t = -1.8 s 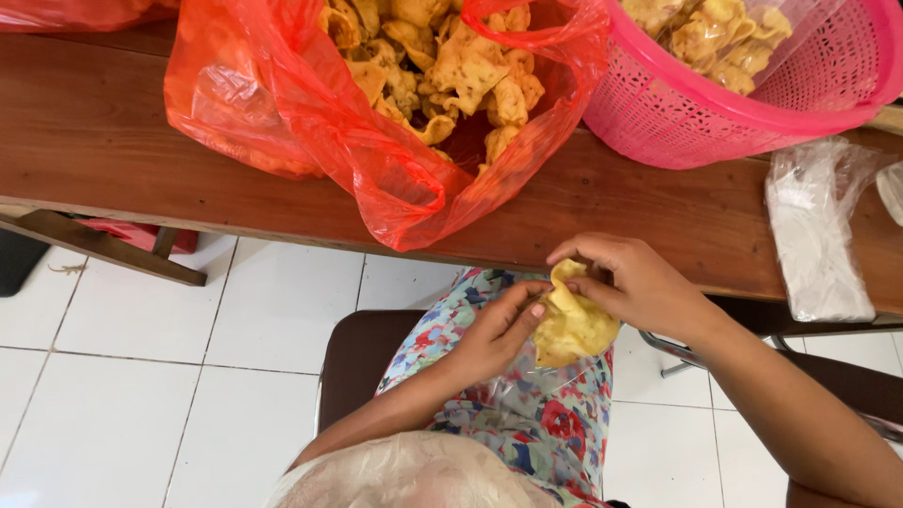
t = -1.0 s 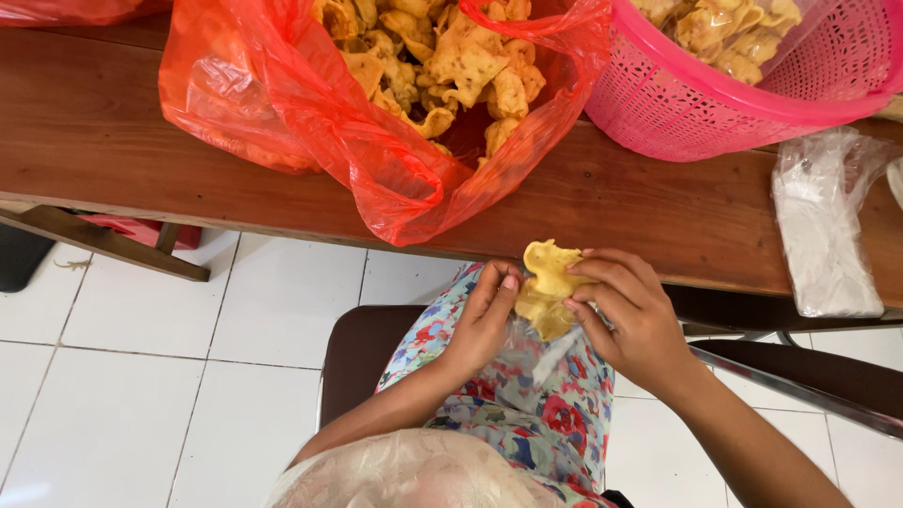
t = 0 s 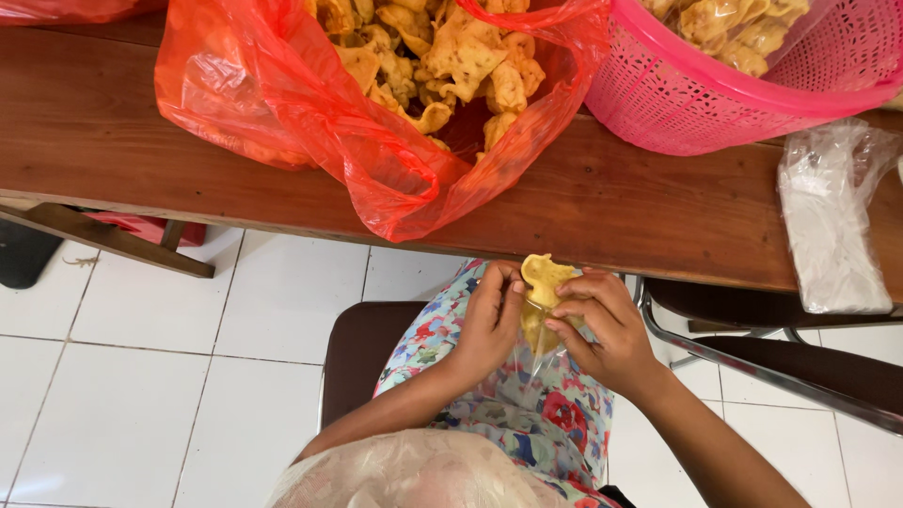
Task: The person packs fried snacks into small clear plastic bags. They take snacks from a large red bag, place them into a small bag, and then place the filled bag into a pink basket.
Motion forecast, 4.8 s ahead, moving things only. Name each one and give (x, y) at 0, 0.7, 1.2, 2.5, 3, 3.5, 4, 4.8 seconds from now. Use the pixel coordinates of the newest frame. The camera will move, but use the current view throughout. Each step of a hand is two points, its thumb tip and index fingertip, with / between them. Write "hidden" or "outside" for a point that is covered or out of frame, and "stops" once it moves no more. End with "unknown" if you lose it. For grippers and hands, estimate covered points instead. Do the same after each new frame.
yellow fried cracker: (543, 299) (548, 313) (547, 314) (559, 311) (561, 312) (560, 338) (562, 352) (550, 354)
small clear plastic bag: (536, 343) (540, 345) (542, 349) (544, 346) (544, 351) (540, 366) (526, 375) (519, 377)
left hand: (519, 281)/(519, 283) (528, 289)/(525, 291) (532, 292)/(528, 291) (541, 300)/(540, 299) (539, 299)/(537, 295) (549, 319)/(548, 307) (550, 331)/(549, 337) (544, 313)/(564, 328)
right hand: (546, 319)/(560, 311) (554, 326)/(562, 324) (543, 327)/(555, 320) (563, 339)/(571, 335) (562, 334)/(568, 330) (571, 342)/(574, 337) (570, 335)/(579, 336) (582, 343)/(572, 315)

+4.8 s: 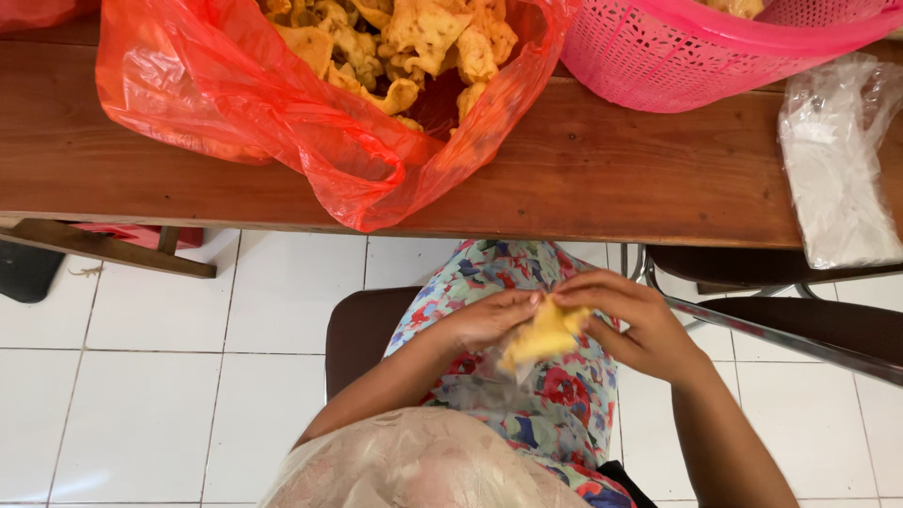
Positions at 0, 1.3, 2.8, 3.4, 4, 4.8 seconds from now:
yellow fried cracker: (545, 334) (530, 299) (545, 322) (545, 338) (540, 339) (531, 340)
small clear plastic bag: (514, 360) (530, 334) (544, 353) (532, 376) (509, 375) (492, 369)
left hand: (539, 292)/(562, 305) (504, 283)/(514, 276) (539, 306)/(554, 287) (538, 300)/(526, 300) (545, 308)/(537, 306) (546, 307)/(544, 302)
right hand: (573, 322)/(560, 294) (563, 299)/(569, 298) (571, 300)/(575, 300) (578, 323)/(583, 312) (581, 319)/(586, 315) (581, 330)/(581, 323)

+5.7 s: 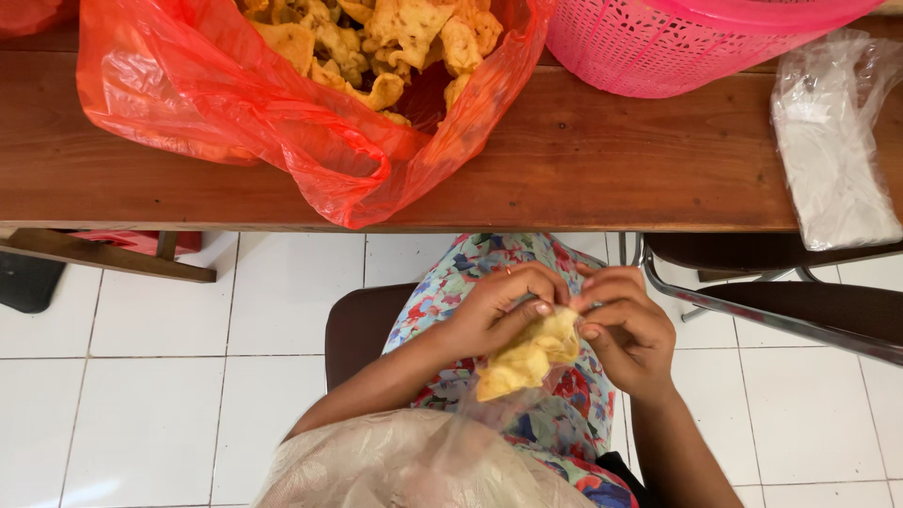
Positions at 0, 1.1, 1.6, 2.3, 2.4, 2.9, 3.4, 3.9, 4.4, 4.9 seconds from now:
yellow fried cracker: (529, 354) (559, 328) (564, 336) (565, 366) (561, 366) (567, 357) (578, 355) (548, 300) (561, 307) (559, 327)
small clear plastic bag: (505, 387) (560, 360) (565, 367) (562, 390) (558, 392) (556, 376) (566, 375) (551, 326) (557, 325) (564, 342)
left hand: (552, 307)/(546, 306) (560, 309)/(568, 298) (546, 316)/(550, 306) (561, 347)/(545, 344) (559, 345)/(545, 341) (567, 323)/(563, 323) (579, 300)/(575, 302) (520, 250)/(516, 252) (558, 263)/(547, 258) (568, 275)/(556, 277)
right hand: (578, 325)/(581, 325) (590, 307)/(596, 306) (596, 335)/(605, 330) (601, 361)/(614, 352) (603, 364)/(614, 354) (613, 354)/(624, 349) (634, 329)/(641, 327) (586, 350)/(591, 359) (607, 342)/(618, 353) (612, 343)/(612, 330)

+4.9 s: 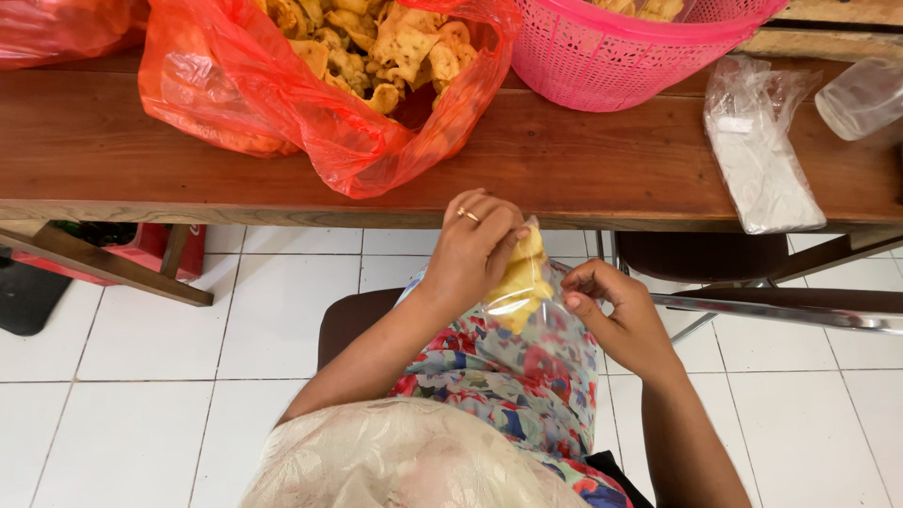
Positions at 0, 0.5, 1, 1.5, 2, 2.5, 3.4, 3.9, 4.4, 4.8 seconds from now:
yellow fried cracker: (519, 279) (521, 291) (525, 317) (545, 282) (548, 291) (542, 320) (542, 256) (524, 260) (523, 282) (523, 347)
small clear plastic bag: (523, 292) (524, 300) (533, 316) (537, 292) (535, 300) (535, 317) (521, 229) (509, 249) (516, 265) (523, 344)
left hand: (522, 228)/(513, 228) (534, 251)/(524, 248) (559, 283)/(560, 269) (517, 316)/(513, 293) (520, 331)/(517, 277) (515, 342)/(525, 304) (507, 262)/(510, 270) (501, 252)/(496, 266) (511, 306)/(501, 291) (509, 317)/(508, 313)
right hand: (565, 297)/(567, 289) (552, 302)/(559, 308) (556, 300)/(563, 254) (583, 288)/(595, 277) (582, 277)/(601, 280) (560, 319)/(569, 265) (552, 270)/(571, 233) (523, 303)/(524, 262) (528, 314)/(535, 291) (523, 328)/(510, 310)

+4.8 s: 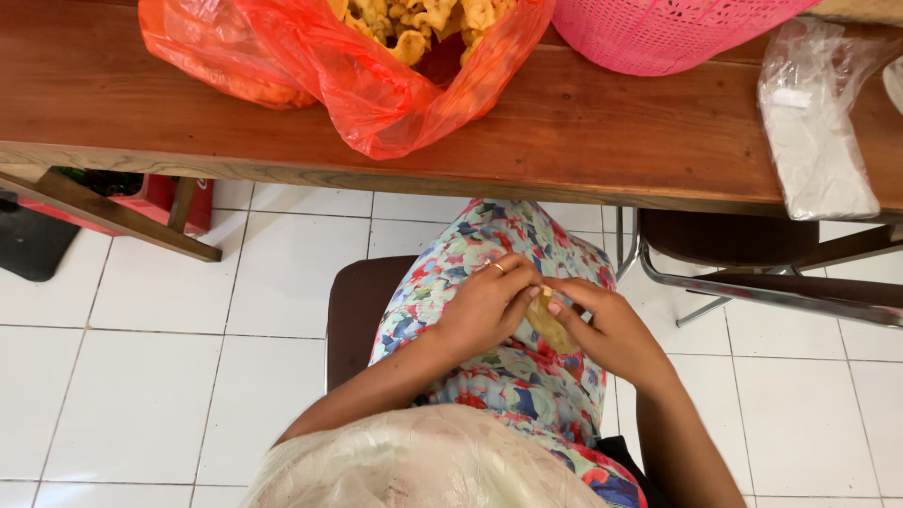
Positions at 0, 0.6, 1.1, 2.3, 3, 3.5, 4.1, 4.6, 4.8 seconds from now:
yellow fried cracker: (550, 322) (549, 330) (549, 302) (537, 306) (533, 313) (522, 314) (578, 259) stops
small clear plastic bag: (550, 319) (552, 328) (556, 301) (534, 303) (516, 311) (517, 308) (573, 256) (582, 253) (582, 257)
left hand: (538, 290)/(536, 286) (548, 291)/(546, 294) (544, 251)/(539, 251) (587, 253)/(586, 254) (567, 242)/(575, 252) (570, 241)/(584, 252) (564, 277)/(572, 260) (574, 284)/(574, 260) (578, 278)/(575, 253)
right hand: (551, 303)/(537, 282) (554, 301)/(547, 299) (562, 286)/(581, 274) (596, 308)/(587, 293) (589, 300)/(587, 295) (590, 300)/(585, 301) (608, 259)/(624, 237) (609, 247)/(638, 243) (602, 255)/(632, 256)

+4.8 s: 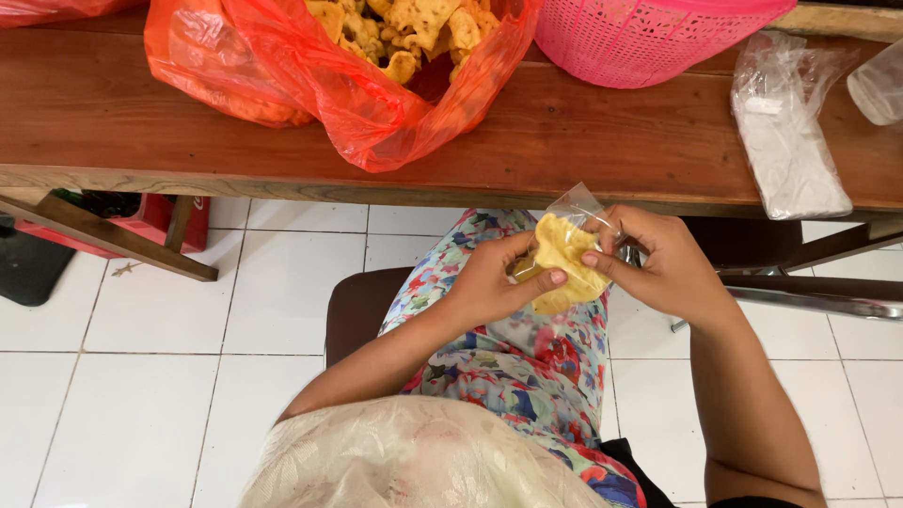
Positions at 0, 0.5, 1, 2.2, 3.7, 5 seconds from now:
yellow fried cracker: (564, 264) (558, 283) (544, 295) (540, 236) (514, 264) (445, 220)
small clear plastic bag: (567, 260) (557, 280) (548, 285) (565, 236) (532, 239) (466, 197)
left hand: (564, 279)/(561, 257) (557, 286)/(559, 275) (550, 241)/(572, 244) (523, 240)/(491, 154) (499, 284)/(525, 259) (438, 240)/(453, 211)
right hand: (585, 257)/(614, 256) (575, 274)/(599, 266) (565, 284)/(571, 258) (612, 275)/(606, 256) (553, 197)/(550, 201) (411, 26)/outside

